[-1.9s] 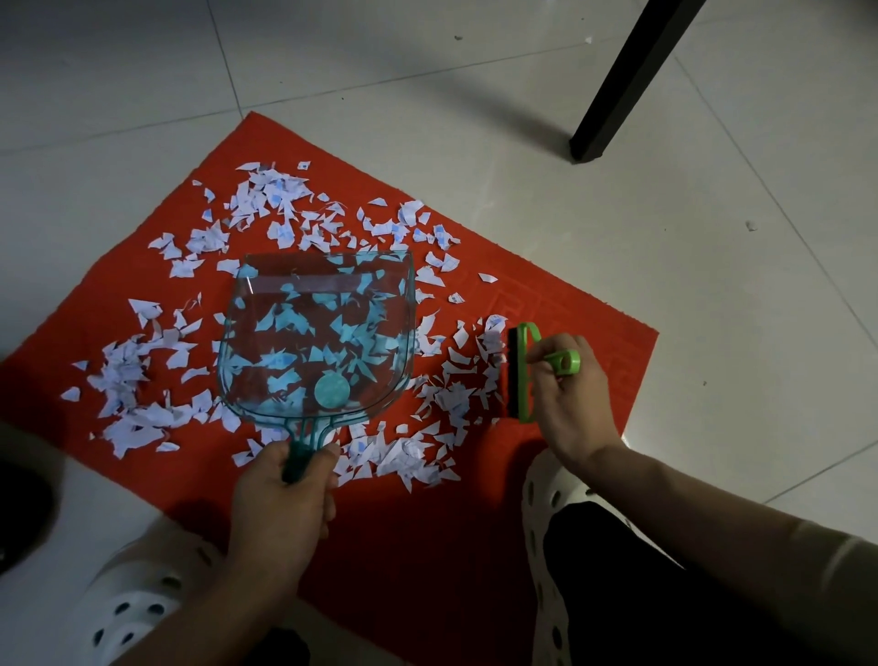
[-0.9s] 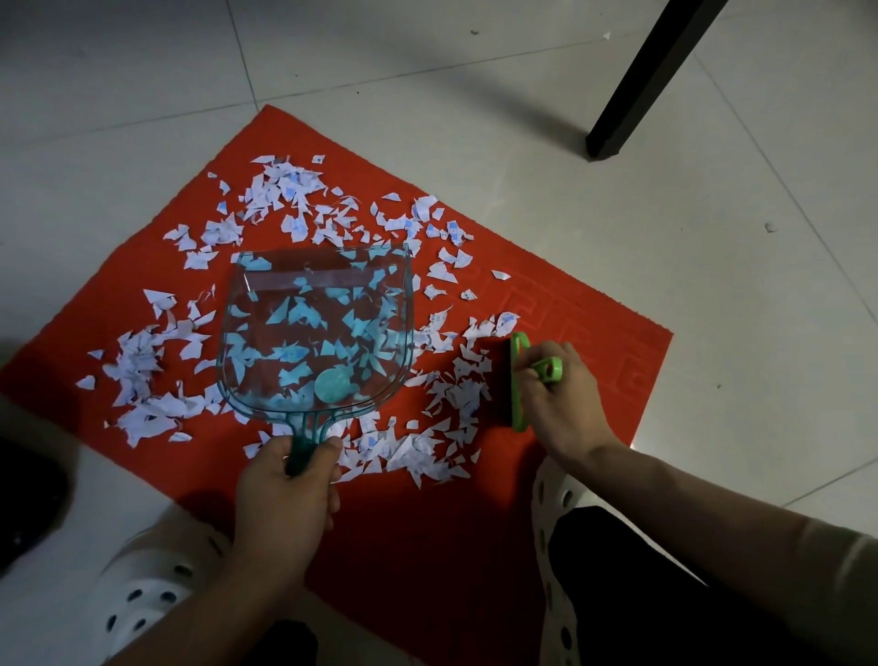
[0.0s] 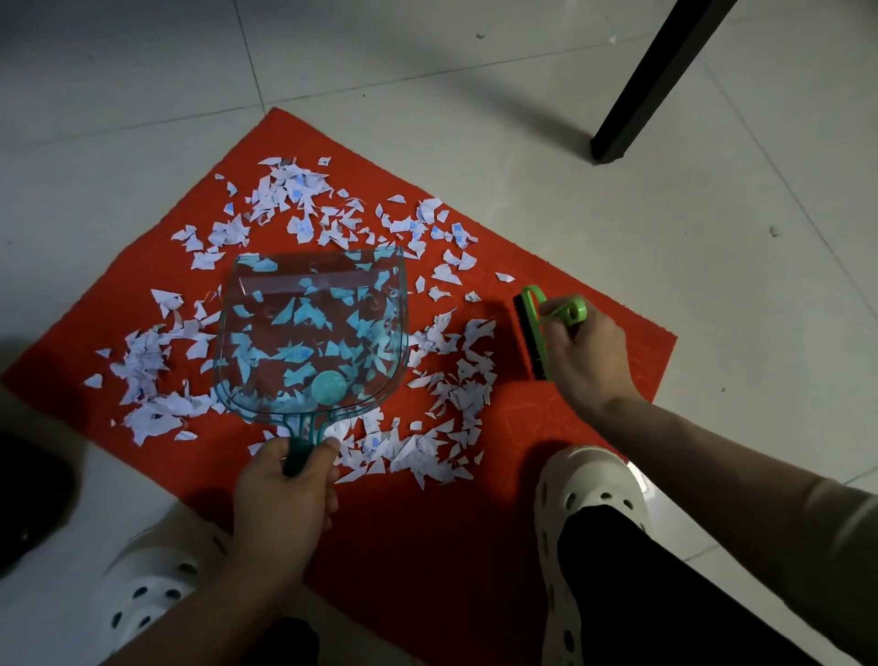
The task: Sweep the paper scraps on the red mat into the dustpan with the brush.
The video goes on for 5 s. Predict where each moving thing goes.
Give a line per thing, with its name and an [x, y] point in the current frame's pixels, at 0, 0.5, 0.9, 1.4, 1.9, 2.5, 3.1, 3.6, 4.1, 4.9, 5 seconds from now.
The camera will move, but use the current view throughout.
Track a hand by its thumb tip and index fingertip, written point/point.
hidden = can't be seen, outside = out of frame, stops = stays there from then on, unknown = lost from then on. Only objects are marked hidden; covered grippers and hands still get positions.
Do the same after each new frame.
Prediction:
translucent teal dustpan: [313, 339] [309, 340] [310, 340] [309, 339] [310, 338] [293, 333] [291, 336] [284, 335] [273, 340] stops
small green hand brush: [543, 325] [524, 325] [499, 344] [498, 347] [516, 324] [534, 277] [511, 277] [491, 272] [461, 278] [465, 281] [444, 295]
left hand: [333, 436]/[332, 460] [330, 436]/[329, 461] [331, 439]/[331, 460] [331, 436]/[331, 457] [328, 435]/[328, 456] [316, 431]/[315, 451] [313, 434]/[312, 453] [306, 431]/[307, 449] [294, 433]/[294, 454] stops
right hand: [555, 308]/[540, 307] [539, 309]/[524, 304] [512, 325]/[497, 320] [511, 328]/[498, 326] [520, 319]/[512, 315] [540, 278]/[533, 273] [521, 278]/[509, 265] [498, 281]/[487, 262] [471, 282]/[463, 267] [475, 292]/[463, 274] [457, 299]/[443, 285]

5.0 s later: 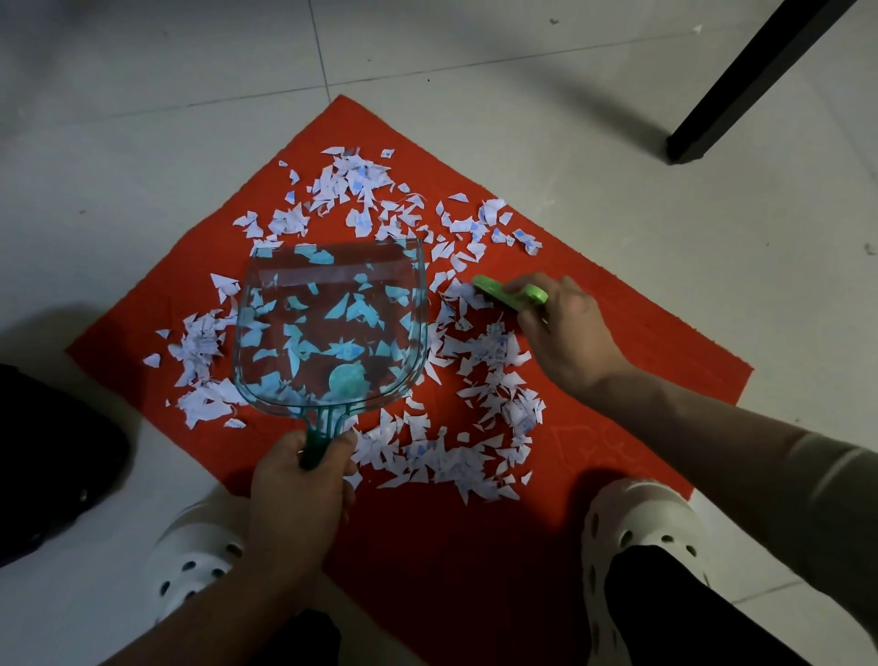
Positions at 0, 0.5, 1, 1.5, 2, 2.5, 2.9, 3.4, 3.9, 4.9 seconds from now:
translucent teal dustpan: [333, 331] [330, 328] [328, 325] [325, 324] [317, 314] [299, 315] [291, 311] stops
small green hand brush: [508, 295] [504, 300] [557, 236] [535, 240] [531, 215] [508, 228] [507, 196] [489, 215] [499, 219] [508, 242]
left hand: [349, 429]/[348, 450] [348, 428]/[347, 449] [346, 424]/[345, 447] [343, 423]/[344, 445] [337, 413]/[338, 431] [321, 411]/[325, 433] [314, 409]/[318, 430] stops
right hand: [522, 300]/[507, 285] [519, 311]/[501, 294] [567, 240]/[561, 225] [547, 245]/[538, 229] [550, 210]/[539, 202] [530, 206]/[514, 209] [522, 189]/[514, 188] [502, 208]/[491, 203] [514, 214]/[502, 208] [525, 234]/[510, 230]

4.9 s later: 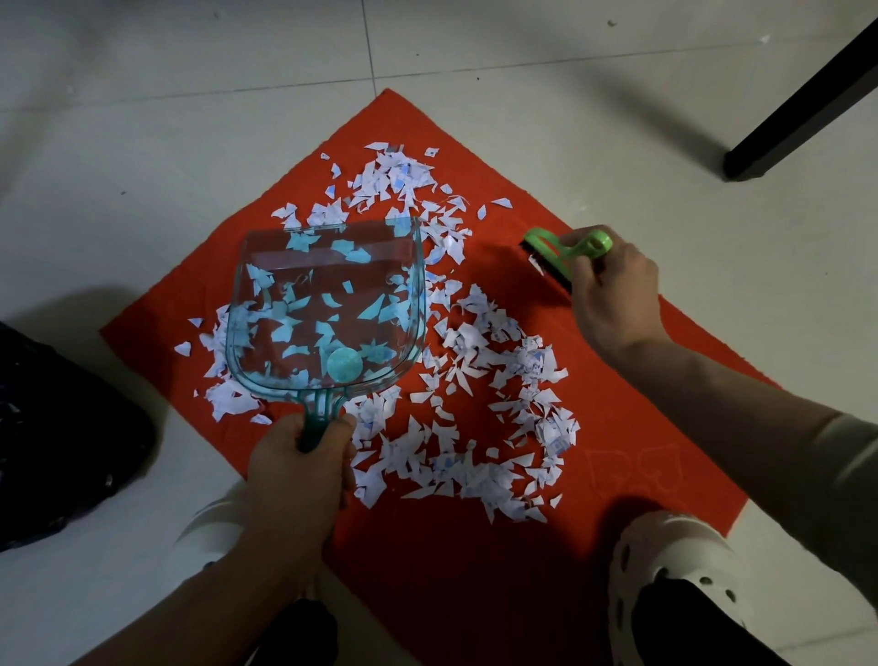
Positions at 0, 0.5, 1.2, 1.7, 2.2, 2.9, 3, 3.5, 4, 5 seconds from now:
translucent teal dustpan: [327, 310] [327, 312] [311, 303] [296, 308] [299, 311] [280, 320] [276, 327] [268, 328] [206, 359] [197, 358]
small green hand brush: [560, 255] [570, 258] [539, 198] [505, 226] [510, 223] [526, 216] [523, 216] [515, 225] [434, 313] [347, 444]
pile of white paper scraps: [409, 335] [409, 336] [412, 335] [410, 336] [412, 338] [411, 340] [412, 341] [411, 343] [390, 359] [372, 352]
left hand: [346, 413]/[348, 437] [345, 414]/[349, 438] [333, 404]/[333, 421] [320, 408]/[323, 432] [321, 412]/[325, 436] [306, 424]/[308, 444] [302, 430]/[306, 448] [287, 431]/[288, 445] [238, 460]/[242, 486] [228, 460]/[234, 480]
right hand: [580, 249]/[562, 243] [598, 247]/[576, 242] [560, 198]/[542, 185] [528, 212]/[506, 205] [531, 210]/[512, 206] [548, 215]/[529, 198] [546, 218]/[524, 202] [537, 223]/[519, 208] [462, 303]/[439, 296] [363, 430]/[349, 433]

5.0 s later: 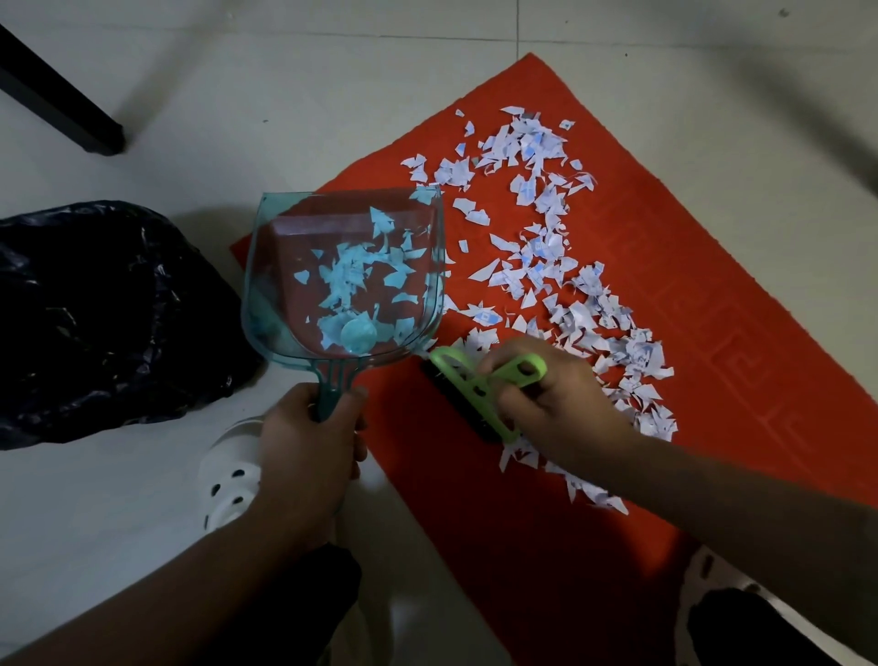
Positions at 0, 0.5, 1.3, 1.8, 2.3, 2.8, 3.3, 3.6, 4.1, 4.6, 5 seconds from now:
translucent teal dustpan: [346, 280] [339, 278] [320, 272] [311, 270] [299, 270] [292, 264] [296, 268] [297, 269] [298, 268] [284, 261] [257, 233]
small green hand brush: [477, 389] [486, 361] [443, 380] [429, 377] [420, 376] [418, 379] [437, 374] [479, 345] [467, 358] [457, 335] [377, 390]
pile of white paper scraps: [519, 305] [519, 302] [518, 301] [517, 300] [515, 299] [512, 299] [513, 300] [513, 289] [514, 293] [512, 282] [505, 287]
left hand: [359, 381]/[357, 401] [352, 378]/[352, 399] [339, 376]/[340, 399] [332, 374]/[332, 397] [318, 379]/[317, 405] [313, 372]/[314, 401] [316, 375]/[315, 402] [315, 378]/[316, 404] [315, 376]/[317, 400] [305, 371]/[305, 398] [277, 348]/[279, 368]
right hand: [496, 377]/[479, 378] [501, 350]/[487, 344] [451, 366]/[441, 362] [435, 363]/[426, 359] [425, 362]/[415, 358] [429, 364]/[416, 362] [445, 359]/[434, 359] [485, 327]/[478, 326] [475, 341]/[465, 342] [468, 326]/[458, 321] [387, 372]/[374, 370]

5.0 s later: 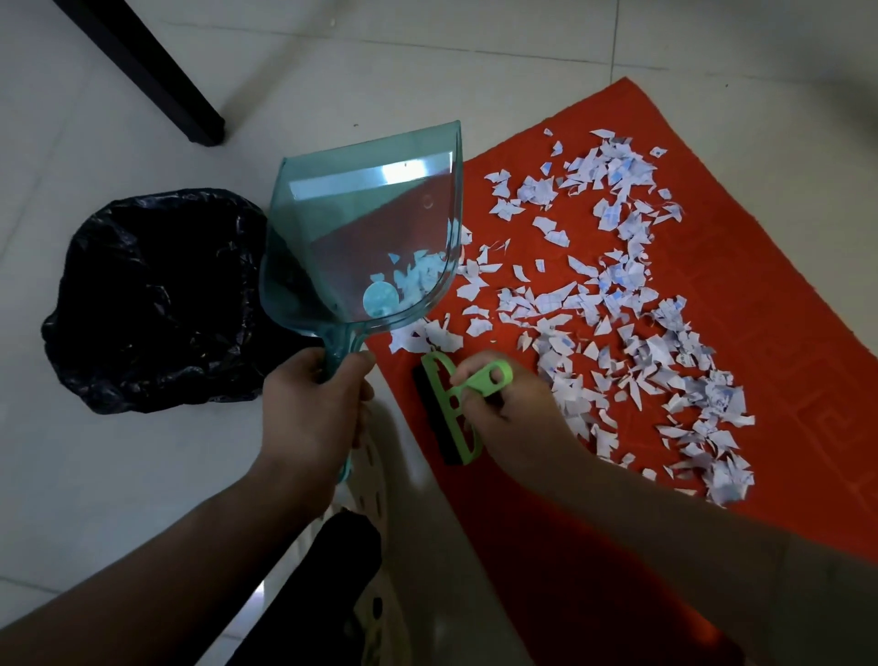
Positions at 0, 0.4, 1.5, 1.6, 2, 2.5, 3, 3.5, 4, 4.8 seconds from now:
translucent teal dustpan: [362, 238] [355, 236] [342, 231] [341, 229] [329, 226] [300, 208] [296, 207] [295, 194] [302, 203] [346, 236]
small green hand brush: [454, 402] [480, 364] [457, 353] [421, 373] [478, 330] [383, 329] [396, 312] [430, 283] [469, 276] [462, 338]
left hand: [365, 350]/[365, 370] [358, 346]/[359, 368] [348, 340]/[351, 354] [349, 338]/[352, 355] [340, 336]/[344, 350] [316, 322]/[321, 336] [315, 319]/[318, 333] [313, 307]/[315, 321] [319, 313]/[321, 330] [358, 331]/[355, 348]
right hand: [465, 385]/[454, 383] [504, 353]/[491, 346] [467, 344]/[458, 337] [431, 362]/[422, 356] [489, 320]/[480, 312] [392, 317]/[384, 304] [406, 299]/[400, 289] [437, 268]/[432, 261] [482, 252]/[478, 252] [477, 315]/[468, 309]

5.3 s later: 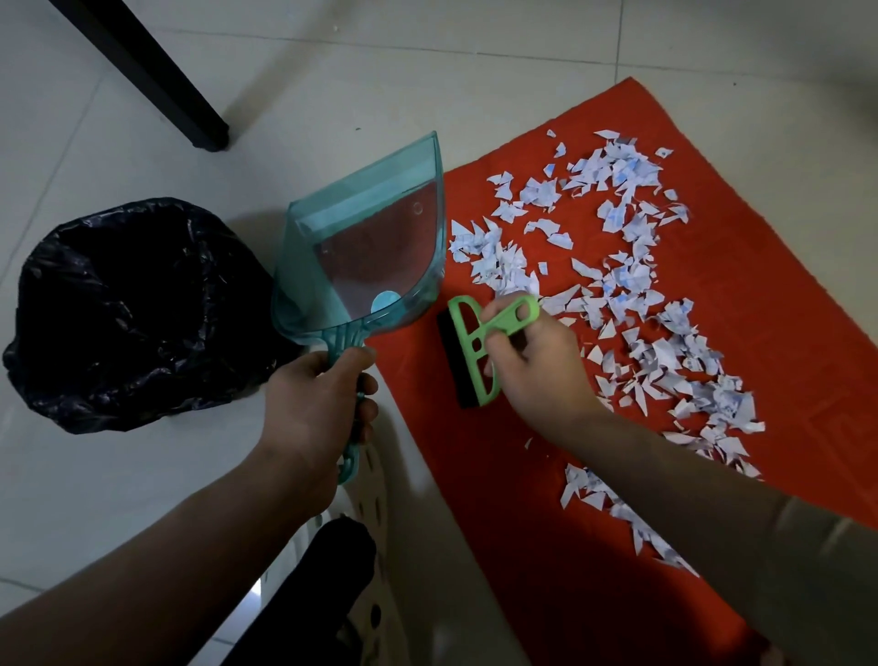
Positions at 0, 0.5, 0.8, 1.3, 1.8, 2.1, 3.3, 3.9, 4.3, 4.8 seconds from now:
translucent teal dustpan: [361, 250] [356, 253] [351, 252] [343, 248] [336, 239] [336, 232] [368, 233] [382, 228] [387, 228] [389, 228]
small green hand brush: [477, 346] [474, 348] [525, 315] [502, 309] [432, 248] [482, 256] [519, 246] [515, 253] [534, 279] [529, 278]
pile of white paper scraps: [615, 316] [614, 317] [629, 316] [621, 313] [613, 306] [611, 301] [636, 291] [644, 288] [653, 288] [652, 289]
left hand: [371, 347]/[369, 362] [367, 349]/[367, 360] [362, 347]/[362, 361] [358, 343]/[360, 353] [350, 335]/[350, 346] [350, 329]/[353, 340] [380, 326]/[382, 339] [394, 323]/[396, 337] stops
right hand: [491, 326]/[480, 320] [488, 326]/[477, 322] [542, 292]/[531, 292] [520, 287]/[509, 284] [438, 249]/[435, 233] [491, 244]/[490, 236] [534, 227]/[534, 228] [531, 238]/[530, 243] [546, 250]/[546, 265] [542, 249]/[532, 262]

